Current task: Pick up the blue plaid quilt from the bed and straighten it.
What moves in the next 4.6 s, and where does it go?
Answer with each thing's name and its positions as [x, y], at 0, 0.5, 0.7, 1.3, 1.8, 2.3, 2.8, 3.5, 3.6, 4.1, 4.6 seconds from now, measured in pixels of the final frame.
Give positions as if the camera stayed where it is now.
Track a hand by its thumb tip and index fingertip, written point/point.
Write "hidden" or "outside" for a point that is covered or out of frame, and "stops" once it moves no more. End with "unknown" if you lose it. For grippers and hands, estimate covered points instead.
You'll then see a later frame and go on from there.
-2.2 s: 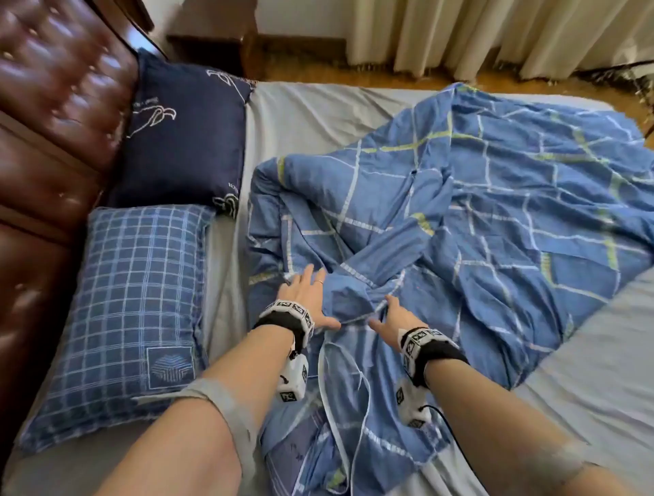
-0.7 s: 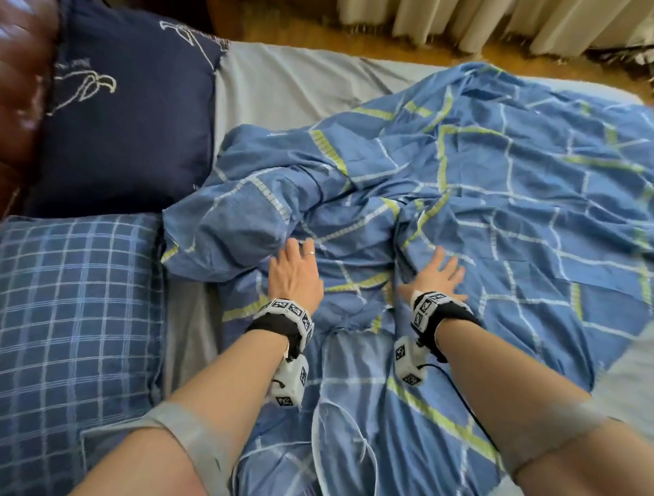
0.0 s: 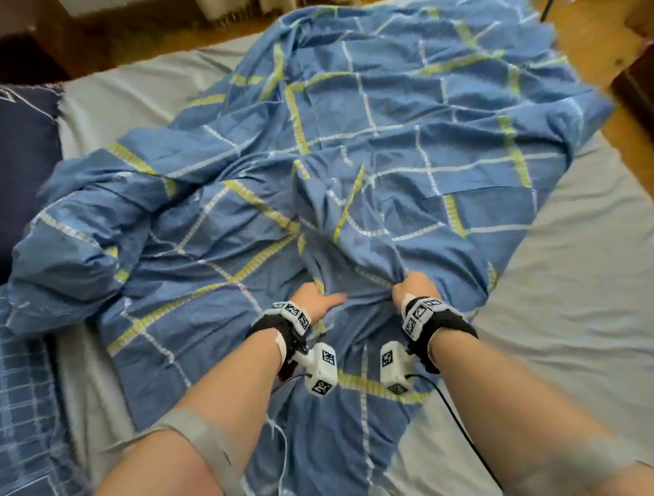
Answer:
blue plaid quilt: [327, 189] [375, 213] [397, 262] [602, 343] [451, 287] [375, 275] [390, 267] [332, 390] [276, 485] hidden hidden
left hand: [345, 295]/[327, 305] [535, 423]/[494, 350] outside/[576, 416] outside [488, 413]/[452, 359] [387, 352]/[373, 319] [364, 332]/[367, 313] outside outside unknown
right hand: [399, 290]/[398, 283] [476, 310]/[512, 286] outside outside [577, 393]/[577, 377] [424, 297]/[453, 301] [434, 293]/[478, 283] [275, 420]/[303, 376] [220, 474]/[228, 436] outside outside

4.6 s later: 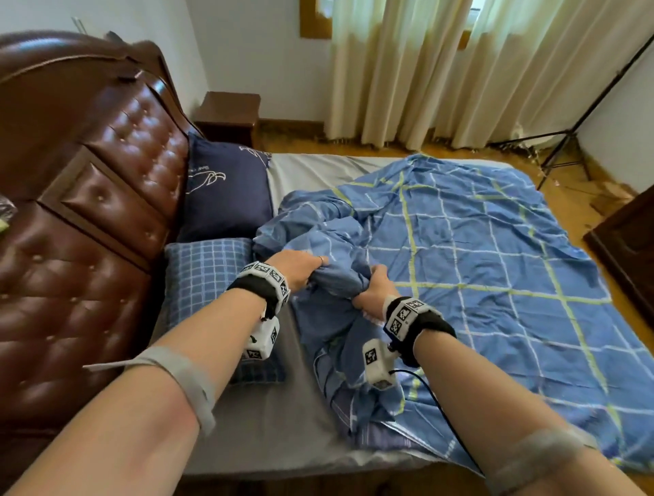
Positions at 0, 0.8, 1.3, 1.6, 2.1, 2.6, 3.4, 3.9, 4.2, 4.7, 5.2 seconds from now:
blue plaid quilt: [439, 276] [271, 279] [400, 277] stops
left hand: [304, 276]/[325, 264] [58, 356]/[64, 344] [223, 318]/[235, 310] [400, 324]/[406, 313] outside outside outside outside outside/[636, 133] [587, 138]/[573, 143] [529, 180]/[516, 188]
right hand: [354, 301]/[362, 276] [156, 348]/[168, 335] [264, 331]/[273, 319] [450, 347]/[456, 325] outside outside outside outside [653, 129]/[637, 127] [565, 122]/[550, 124] [508, 177]/[493, 171]

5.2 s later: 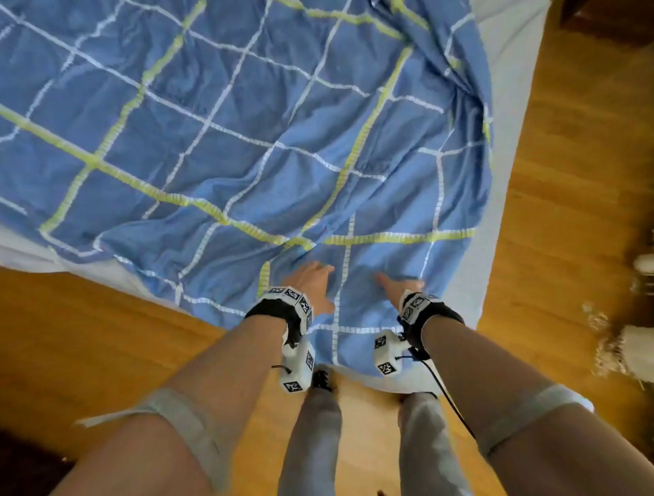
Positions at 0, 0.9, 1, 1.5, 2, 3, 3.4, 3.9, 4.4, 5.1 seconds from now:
blue plaid quilt: [225, 123] [278, 107] [283, 108] [266, 84] [387, 135] [189, 130] [189, 130] [189, 130] outside outside
left hand: [333, 305]/[329, 267] [414, 280]/[344, 245] [393, 279]/[353, 248] [385, 347]/[383, 330] [534, 379]/[491, 332] outside outside outside outside outside
right hand: [369, 271]/[416, 286] [393, 237]/[386, 238] [399, 237]/[392, 240] [427, 249]/[425, 237] [545, 267]/[554, 266] outside outside outside outside outside

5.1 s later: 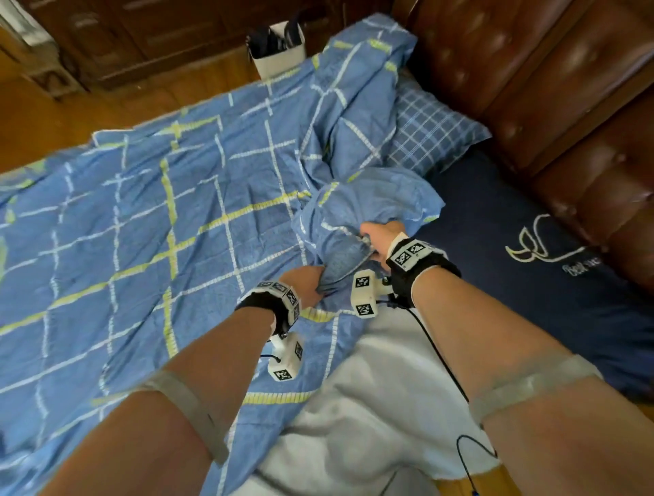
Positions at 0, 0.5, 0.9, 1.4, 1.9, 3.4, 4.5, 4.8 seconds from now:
blue plaid quilt: [174, 245] [140, 356] [244, 421] [248, 226] stops
left hand: [321, 290]/[324, 279] [435, 420]/[417, 399] outside outside outside outside outside outside
right hand: [357, 231]/[363, 232] [528, 341]/[535, 317] outside outside outside outside outside outside

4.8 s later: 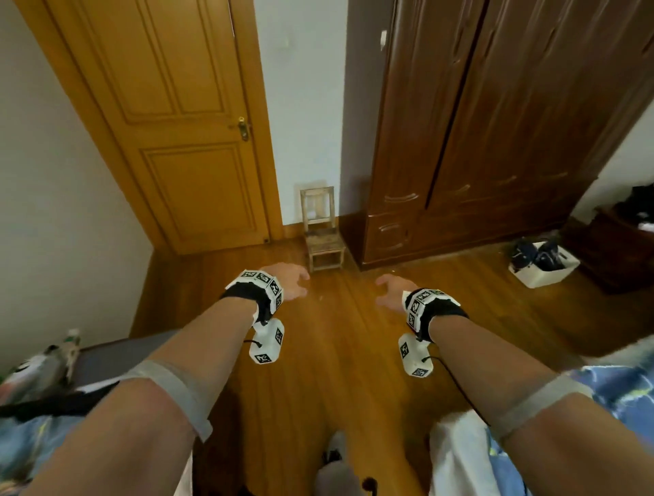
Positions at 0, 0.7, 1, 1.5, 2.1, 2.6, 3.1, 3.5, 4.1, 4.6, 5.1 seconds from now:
blue plaid quilt: [618, 394] [618, 394] [618, 394] [618, 394] [618, 394] [618, 394] [618, 394] outside outside outside outside
left hand: [307, 291]/[308, 277] [394, 175]/[398, 174] [498, 189]/[504, 190] [592, 180]/[597, 183] outside outside outside outside outside outside outside
right hand: [375, 303]/[377, 282] [425, 193]/[434, 191] [518, 226]/[536, 231] [624, 209]/[639, 212] outside outside outside outside outside outside outside

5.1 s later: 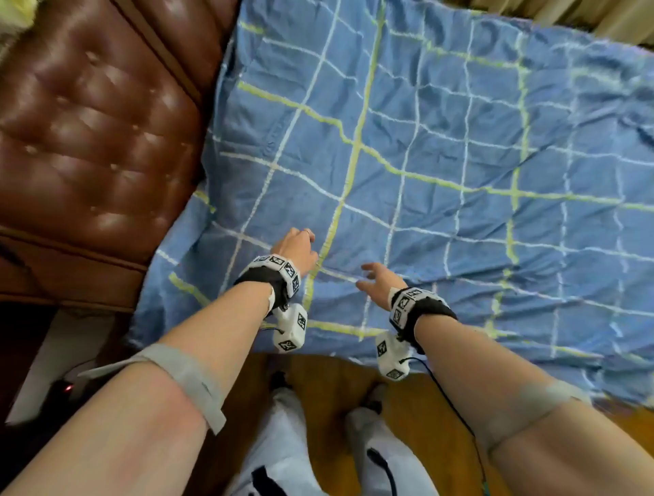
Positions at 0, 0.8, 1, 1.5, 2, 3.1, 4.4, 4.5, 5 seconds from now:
blue plaid quilt: [439, 189] [439, 189] [439, 189] [542, 268] [594, 243] outside [576, 267] [567, 273] [555, 276]
left hand: [311, 251]/[312, 239] [545, 370]/[542, 360] [537, 358]/[536, 352] [533, 357]/[523, 338] [586, 334]/[576, 319] outside [564, 352]/[563, 335] [560, 349]/[559, 336] [559, 338]/[556, 326]
right hand: [357, 281]/[364, 268] [576, 406]/[574, 399] [563, 384]/[563, 382] [585, 365]/[584, 357] [634, 349]/[636, 357] outside [625, 336]/[621, 322] [613, 345]/[610, 324] [594, 352]/[598, 334]

